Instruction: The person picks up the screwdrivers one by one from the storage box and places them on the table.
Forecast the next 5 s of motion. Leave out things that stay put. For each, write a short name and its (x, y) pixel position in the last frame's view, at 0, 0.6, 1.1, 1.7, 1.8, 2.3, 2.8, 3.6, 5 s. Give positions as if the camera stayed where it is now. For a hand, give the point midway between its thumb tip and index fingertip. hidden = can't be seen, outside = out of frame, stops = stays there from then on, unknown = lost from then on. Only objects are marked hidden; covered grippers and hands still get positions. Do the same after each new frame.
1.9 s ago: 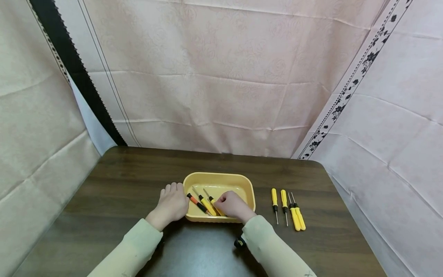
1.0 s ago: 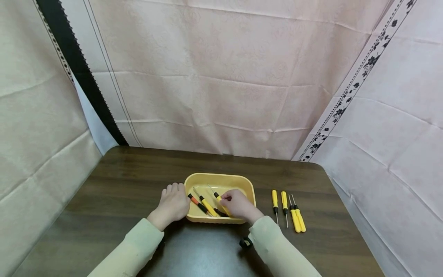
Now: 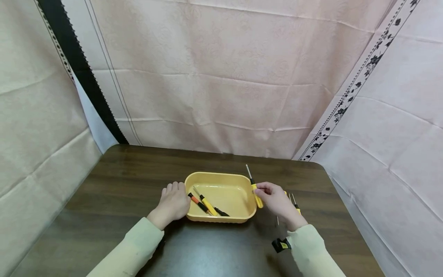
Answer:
yellow-handled screwdriver: (255, 189) (274, 195) (292, 198) (309, 213) (309, 213) (307, 214) stops
right hand: (253, 189) (273, 194) (291, 198) (308, 211) (308, 213) (307, 214) (307, 215) (309, 210) (236, 189)

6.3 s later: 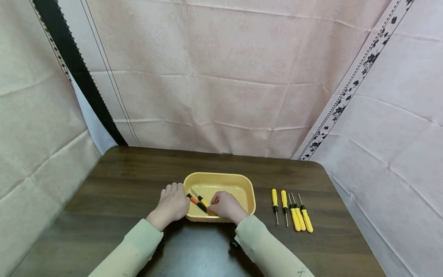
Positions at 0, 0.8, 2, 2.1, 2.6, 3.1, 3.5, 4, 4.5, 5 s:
yellow-handled screwdriver: (204, 202) (204, 201) (203, 201) (204, 200) (218, 191) (230, 194) (241, 186) (264, 185) (290, 193) (312, 202)
right hand: (208, 208) (209, 209) (206, 207) (206, 207) (221, 198) (232, 196) (240, 192) (263, 190) (289, 197) (311, 205)

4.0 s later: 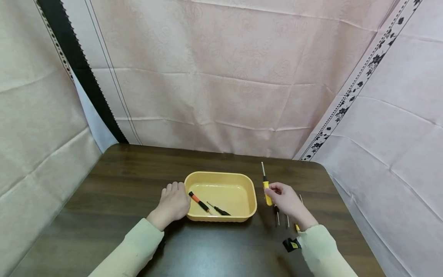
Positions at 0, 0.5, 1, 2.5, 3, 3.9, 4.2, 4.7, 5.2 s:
yellow-handled screwdriver: (267, 186) (292, 194) (315, 204) (315, 215) stops
right hand: (264, 190) (290, 198) (312, 206) (315, 214) (297, 194) (229, 195) (222, 201) (219, 209) (218, 212)

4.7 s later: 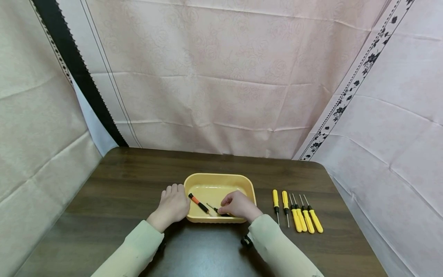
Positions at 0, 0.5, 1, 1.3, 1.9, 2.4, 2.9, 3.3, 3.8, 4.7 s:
black-handled screwdriver: (219, 211) (218, 211) (219, 210) (224, 197) (253, 186) (299, 197) (320, 208) (322, 215) (321, 217) (322, 219)
right hand: (219, 210) (218, 213) (220, 213) (222, 199) (250, 185) (295, 194) (316, 207) (319, 215) (320, 217) (256, 181)

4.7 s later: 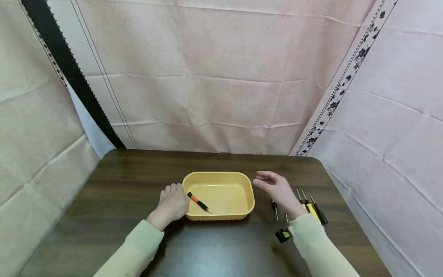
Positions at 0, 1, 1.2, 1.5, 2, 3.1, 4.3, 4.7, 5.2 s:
orange and black screwdriver: (199, 203) (199, 203) (199, 203) (199, 203) (201, 201) (231, 184) (310, 195) (322, 201) (327, 207)
right hand: (254, 178) (202, 205) (201, 207) (200, 207) (203, 206) (229, 186) (306, 195) (320, 202) (326, 208)

